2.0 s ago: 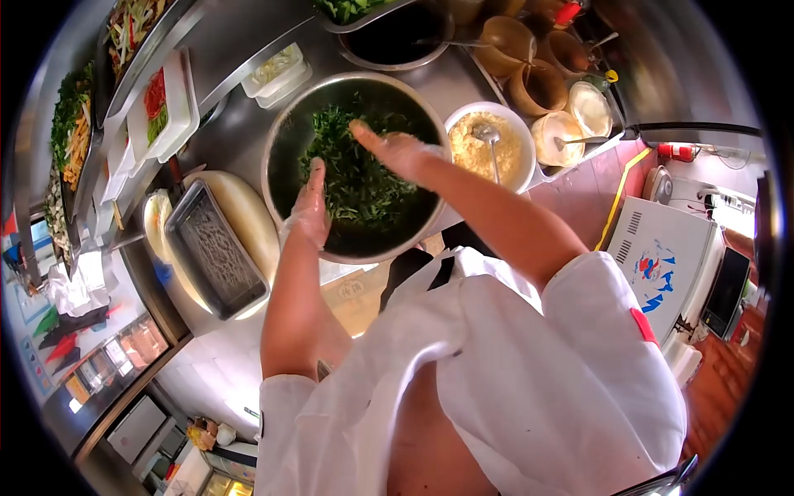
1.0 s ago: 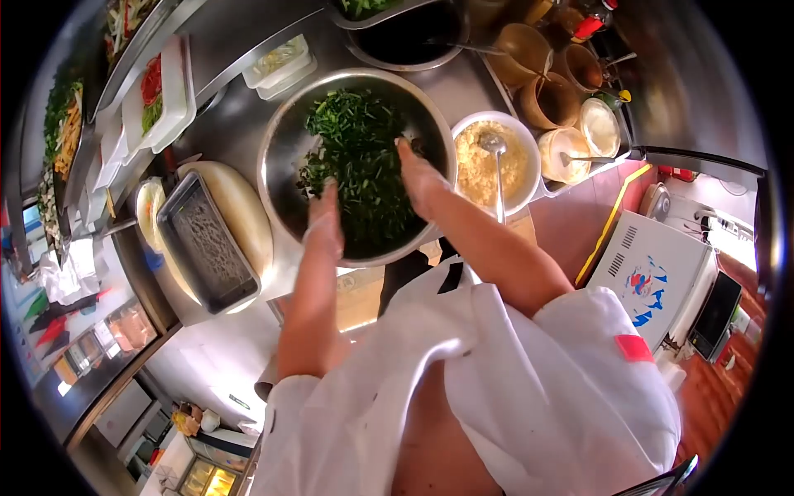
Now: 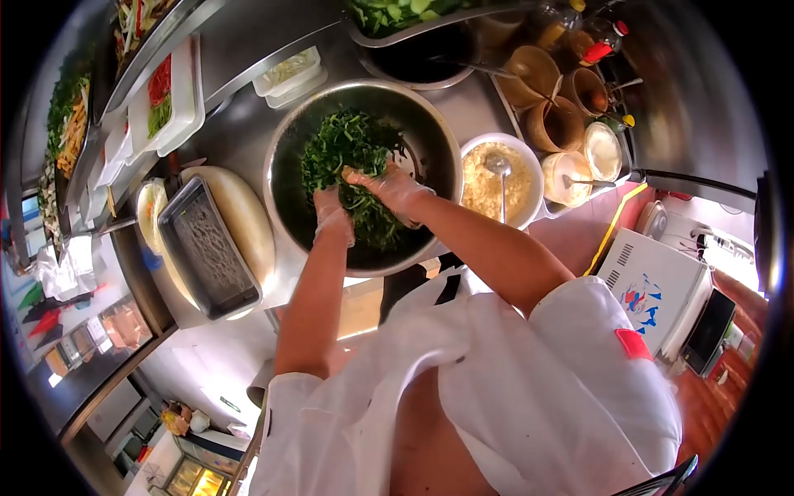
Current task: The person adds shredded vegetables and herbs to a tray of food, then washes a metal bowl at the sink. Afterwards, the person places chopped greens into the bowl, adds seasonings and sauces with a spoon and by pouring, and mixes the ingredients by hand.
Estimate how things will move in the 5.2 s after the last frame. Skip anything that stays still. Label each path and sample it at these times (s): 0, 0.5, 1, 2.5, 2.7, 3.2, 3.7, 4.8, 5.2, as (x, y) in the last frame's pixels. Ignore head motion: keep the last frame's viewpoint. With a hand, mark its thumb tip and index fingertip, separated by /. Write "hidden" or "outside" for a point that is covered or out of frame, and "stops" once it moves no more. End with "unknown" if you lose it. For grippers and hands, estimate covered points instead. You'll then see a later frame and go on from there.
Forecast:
chopped leafy greens: (354, 171) (368, 187) (369, 180) (367, 184) (365, 181) (361, 190) (354, 189) (359, 178) (341, 182)
left hand: (340, 171)/(344, 169) (332, 175)/(330, 146) (329, 149)/(314, 145) (349, 207)/(358, 209) (353, 186)/(345, 194) (343, 213)/(355, 213) (317, 226)/(323, 212) (335, 179)/(317, 179) (313, 206)/(314, 201)
right hand: (347, 181)/(383, 164) (346, 123)/(370, 127) (354, 110)/(379, 125) (395, 171)/(384, 184) (358, 189)/(377, 189) (397, 177)/(392, 201) (355, 226)/(386, 209) (386, 141)/(400, 158) (337, 189)/(354, 165)

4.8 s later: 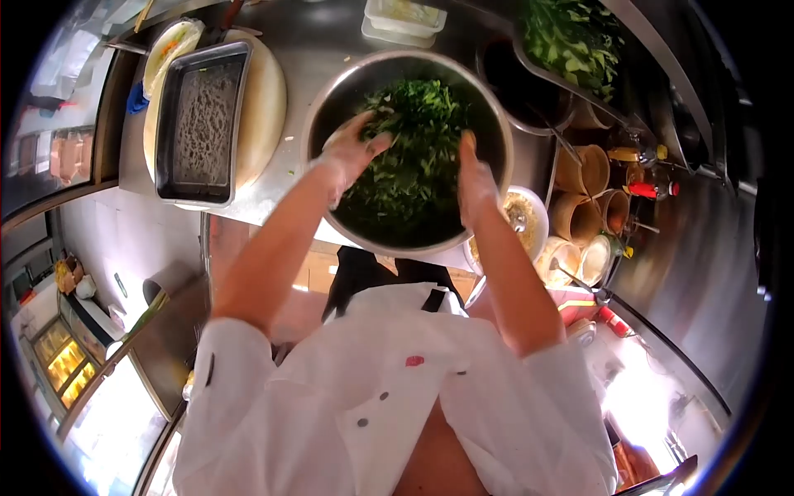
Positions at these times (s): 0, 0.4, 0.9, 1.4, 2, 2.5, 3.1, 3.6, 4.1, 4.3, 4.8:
chopped leafy greens: (409, 151) (397, 145) (391, 143) (401, 153) (409, 162) (408, 155) (401, 145) (410, 157) stops
left hand: (393, 138)/(368, 125) (356, 148)/(351, 143) (403, 125)/(387, 126) (393, 112)/(362, 101) (418, 100)/(399, 92) (400, 137)/(386, 131) (391, 136)/(396, 134) (385, 130)/(376, 103) (405, 93)/(384, 89) (397, 115)/(413, 89) (388, 144)/(373, 116)
right hand: (459, 139)/(450, 159) (398, 150)/(417, 138) (396, 167)/(413, 136) (430, 106)/(443, 118) (453, 93)/(455, 119) (387, 199)/(406, 167) (406, 134)/(421, 134) (449, 100)/(445, 108) (439, 93)/(452, 124) (448, 80)/(441, 101) (450, 124)/(463, 144)

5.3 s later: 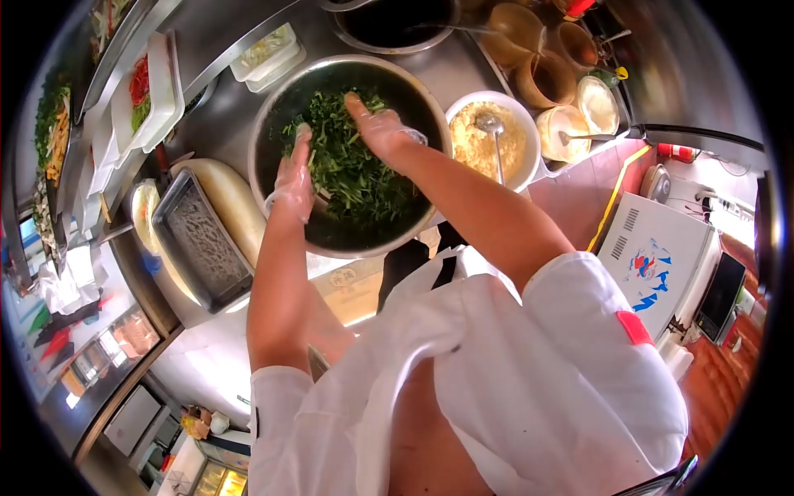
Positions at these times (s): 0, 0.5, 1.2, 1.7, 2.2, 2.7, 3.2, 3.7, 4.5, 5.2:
chopped leafy greens: (349, 159) (345, 146) (354, 140) (341, 139) (346, 143) (335, 157) (330, 165) (335, 163) (330, 164) (321, 155)
left hand: (311, 143)/(298, 150) (339, 146)/(316, 158) (333, 165)/(322, 157) (348, 151)/(314, 159) (334, 107)/(312, 116) (321, 163)/(317, 160) (318, 175)/(321, 184) (295, 156)/(282, 153) (300, 185)/(309, 176) (323, 165)/(322, 164)
right hand: (349, 102)/(381, 123) (344, 150)/(368, 165) (338, 171)/(354, 174) (360, 115)/(381, 117) (353, 87)/(384, 104) (332, 189)/(352, 175) (318, 124)/(329, 124) (309, 109)/(339, 98) (312, 162)/(345, 154) (314, 155)/(356, 132)

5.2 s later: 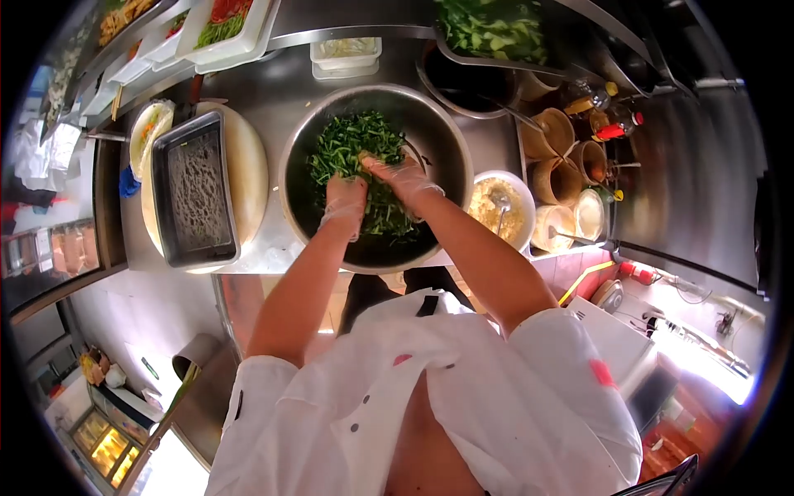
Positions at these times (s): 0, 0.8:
chopped leafy greens: (363, 165) (363, 233)
left hand: (364, 175)/(359, 174) (351, 159)/(347, 132)
right hand: (365, 163)/(397, 160) (350, 138)/(369, 97)

